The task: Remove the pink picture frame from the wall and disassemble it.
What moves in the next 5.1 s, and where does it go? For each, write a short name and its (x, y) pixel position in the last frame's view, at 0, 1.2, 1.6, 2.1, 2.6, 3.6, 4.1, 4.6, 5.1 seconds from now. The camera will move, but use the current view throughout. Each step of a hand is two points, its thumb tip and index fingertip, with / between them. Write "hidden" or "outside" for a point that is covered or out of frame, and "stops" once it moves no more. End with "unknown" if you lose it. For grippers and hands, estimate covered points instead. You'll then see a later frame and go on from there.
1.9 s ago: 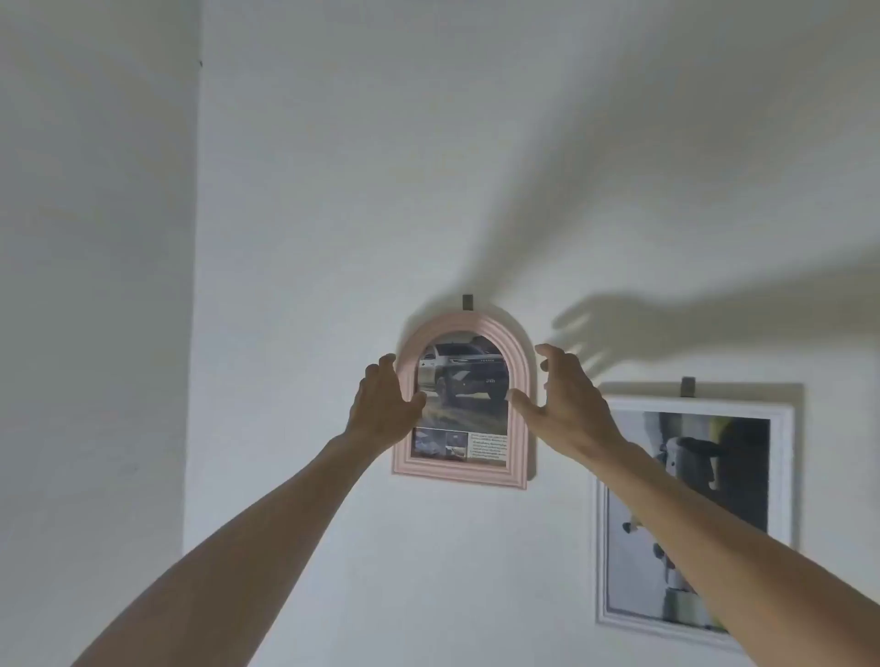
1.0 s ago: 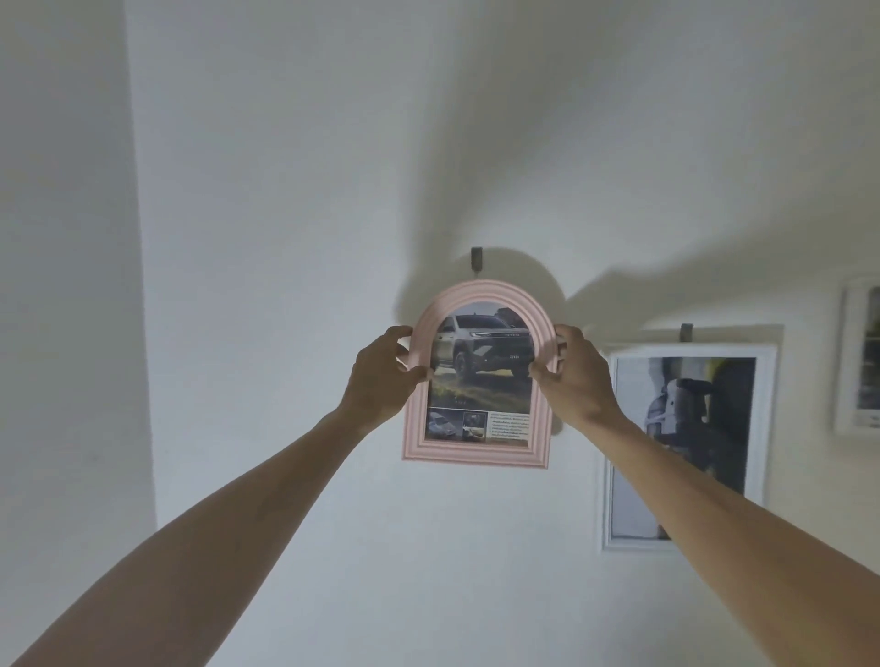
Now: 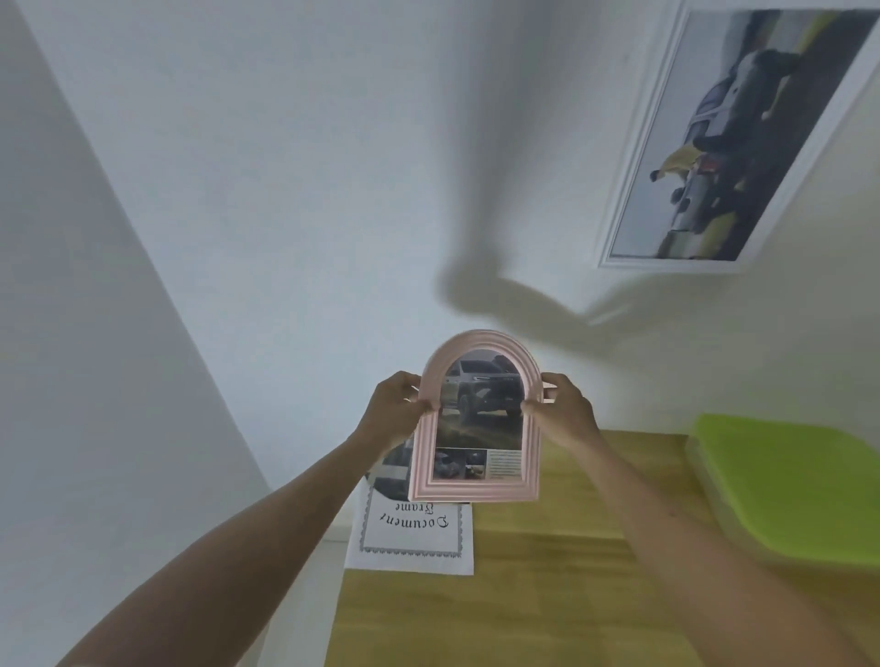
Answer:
pink arched picture frame: (477, 418) (465, 440) (471, 457) (500, 496) (567, 497) (557, 512) (534, 519) stops
brown arched backing board: hidden (465, 440) (471, 458) (500, 496) (575, 495) (640, 503) (639, 509) (653, 502) (654, 499)
arched brochure cutout with white SUV and dashboard: (478, 417) hidden hidden hidden hidden (550, 505) (534, 514) stops
left hand: (439, 404)/(429, 390) (429, 408)/(414, 373) (422, 440)/(425, 418) (452, 471)/(450, 449) (514, 478)/(509, 463) (533, 524)/(508, 477) (506, 529)/(487, 481) (507, 529)/(494, 486) (508, 523)/(497, 500)
right hand: (525, 404)/(540, 376) (513, 387)/(495, 366) (500, 398)/(494, 369) (511, 417)/(513, 404) (583, 413)/(586, 424) (697, 509)/(683, 482) (643, 527)/(655, 493) (653, 520)/(661, 494) (591, 532)/(582, 511)

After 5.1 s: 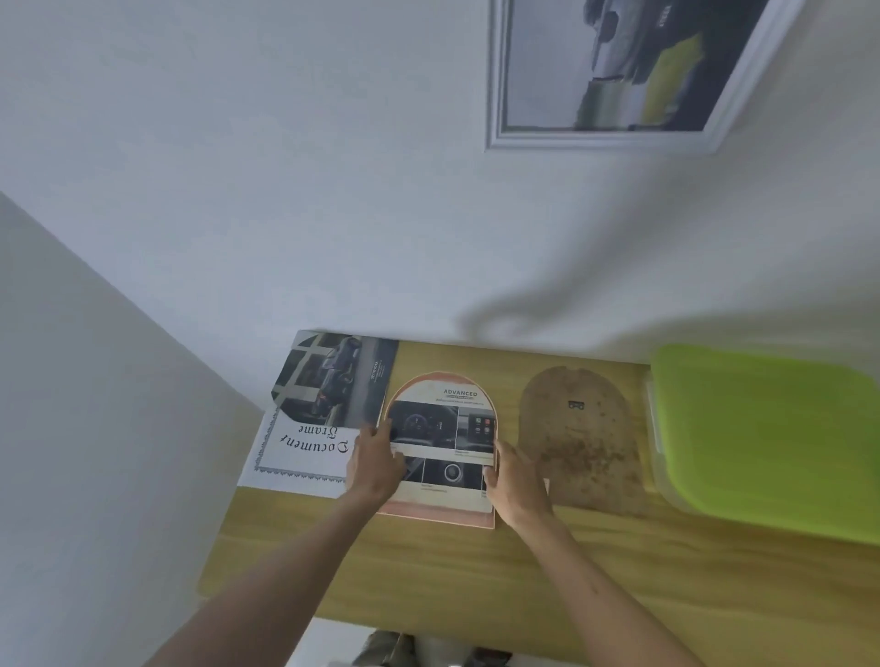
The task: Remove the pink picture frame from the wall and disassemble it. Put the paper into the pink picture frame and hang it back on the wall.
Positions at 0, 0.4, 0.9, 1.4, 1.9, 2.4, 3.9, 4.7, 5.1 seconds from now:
arched brochure cutout with white SUV and dashboard: (440, 446) (432, 444) (420, 443) (433, 452) (465, 490) (584, 563) (748, 625) (700, 581) (700, 581)
left hand: (398, 456)/(395, 430) (407, 467)/(384, 436) (397, 469)/(393, 447) (396, 464)/(381, 437) (422, 482)/(423, 472) (524, 541)/(525, 540) (700, 638)/(693, 574) (468, 498)/(457, 462) (341, 441)/(335, 414)
right hand: (491, 470)/(490, 446) (468, 476)/(494, 445) (445, 468)/(459, 451) (465, 475)/(470, 453) (509, 510)/(519, 483) (630, 575)/(638, 557) (756, 635)/(772, 588) (518, 511)/(534, 473) (388, 444)/(407, 408)

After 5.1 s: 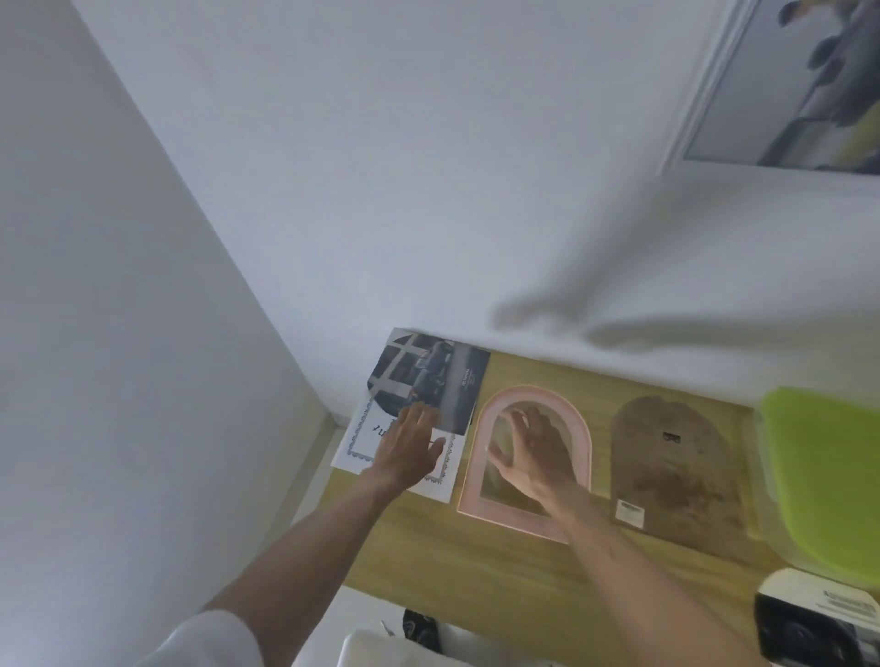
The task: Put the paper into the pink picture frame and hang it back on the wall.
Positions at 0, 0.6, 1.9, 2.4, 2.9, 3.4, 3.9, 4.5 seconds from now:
arched paper with dark pickup truck picture: (429, 378) (426, 375) (464, 342) (521, 400) (528, 460) stops
left hand: (443, 437)/(436, 410) (414, 414)/(413, 382) (430, 324)/(418, 318) (474, 401)/(469, 381) (483, 456)/(482, 435) (482, 451)/(479, 432) (475, 449)/(478, 438) (550, 441)/(547, 427)
right hand: (490, 446)/(508, 414) (426, 422)/(437, 389) (512, 339)/(511, 310) (572, 413)/(585, 391) (576, 480)/(580, 452) (573, 479)/(581, 459) (573, 480)/(580, 461) (634, 485)/(652, 463)

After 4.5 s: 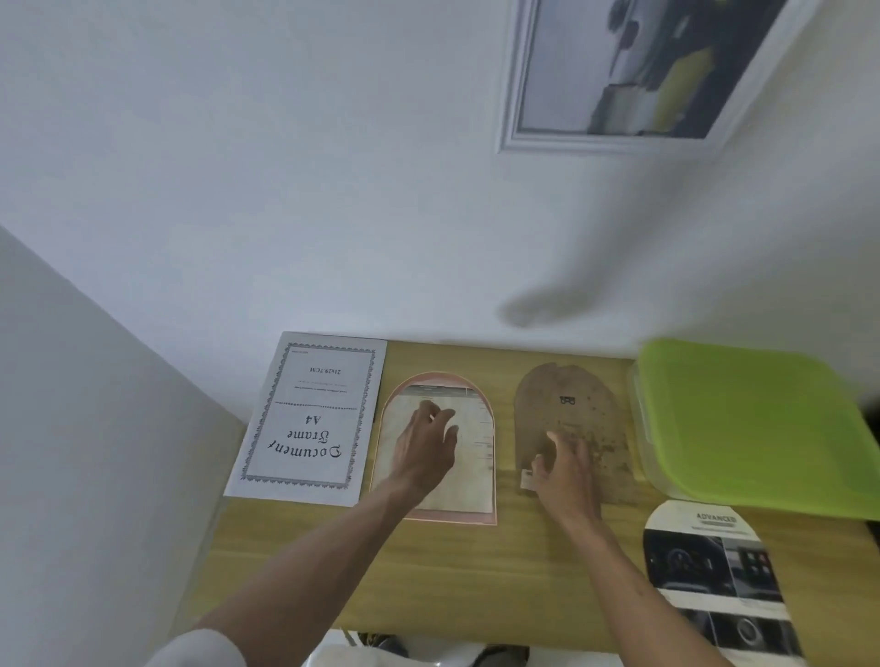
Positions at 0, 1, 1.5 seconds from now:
brown arched backing board: (572, 433) (579, 428) (491, 437)
left hand: (454, 428)/(451, 413) (538, 458)/(532, 437) (441, 461)/(438, 439)
right hand: (537, 454)/(552, 429) (591, 477)/(623, 438) (531, 463)/(552, 427)

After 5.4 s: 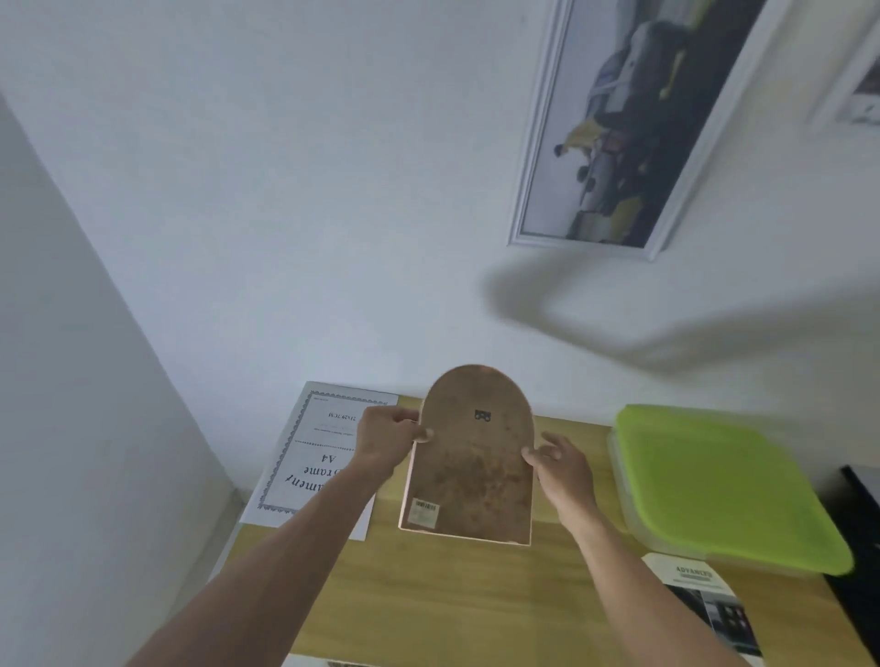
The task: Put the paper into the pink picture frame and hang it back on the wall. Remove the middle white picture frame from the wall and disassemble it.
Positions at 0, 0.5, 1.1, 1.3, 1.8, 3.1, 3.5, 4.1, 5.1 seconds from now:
pink arched picture frame: (472, 457) (523, 388) (499, 281) (460, 164) outside outside stops
arched paper with dark pickup truck picture: hidden hidden (498, 275) (460, 157) outside outside outside stops
white rectangular picture frame: (630, 117) (630, 117) (630, 117) (630, 117) (630, 117) (630, 117) (630, 117) (625, 130) (523, 309)
left hand: (431, 439)/(429, 423) (521, 429)/(513, 421) (425, 205)/(390, 164) (376, 50)/(384, 16) outside outside outside (562, 62)/(531, 37) (474, 276)/(463, 261)
right hand: (525, 448)/(538, 436) (511, 372)/(527, 363) (614, 188)/(606, 168) (583, 24)/(576, 6) outside outside outside (726, 78)/(797, 24) (605, 287)/(620, 253)

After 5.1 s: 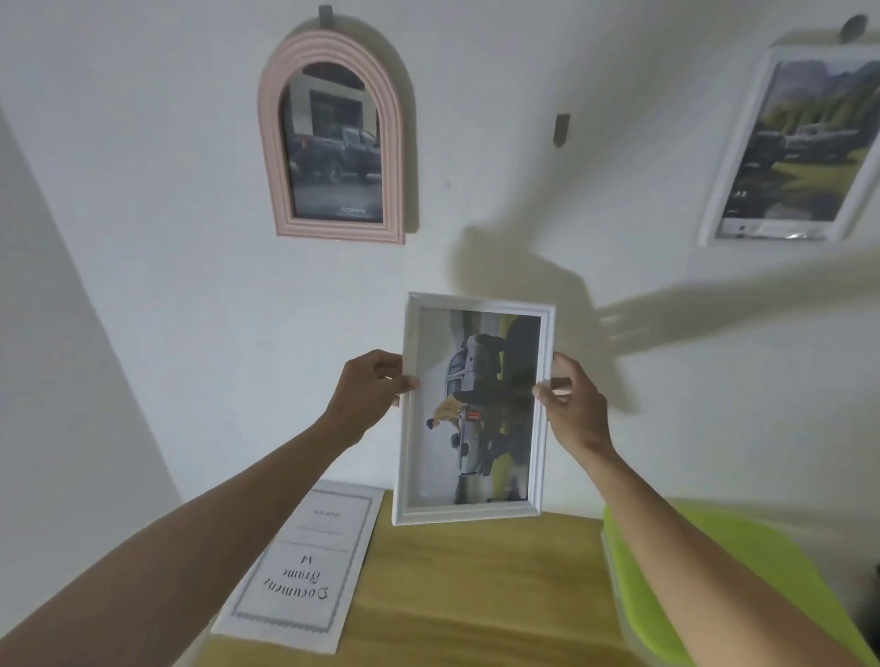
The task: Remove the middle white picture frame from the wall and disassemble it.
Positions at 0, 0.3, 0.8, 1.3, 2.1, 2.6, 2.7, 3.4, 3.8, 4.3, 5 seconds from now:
white rectangular picture frame: (476, 408) (430, 506) (400, 558) (410, 601) (415, 645) (410, 647) (400, 649) stops
brown rectangular backing board: hidden hidden (382, 561) (402, 602) (415, 637) (410, 639) (410, 638) (401, 643) (401, 630) (501, 614) (542, 602)
left hand: (415, 384)/(407, 370) (390, 476)/(378, 461) (420, 537)/(412, 516) (356, 540)/(342, 515) (361, 596)/(361, 585) (354, 610)/(357, 593) (351, 625)/(353, 614) (337, 652)/(335, 657) (336, 641)/(337, 637) (445, 624)/(450, 622) (485, 633)/(491, 628)
right hand: (540, 387)/(552, 357) (480, 484)/(507, 458) (413, 464)/(422, 457) (460, 529)/(456, 509) (488, 592)/(480, 568) (481, 609)/(473, 588) (475, 624)/(472, 613) (460, 666)/(461, 654) (457, 663)/(458, 649) (565, 643)/(565, 636) (575, 638)/(590, 620)

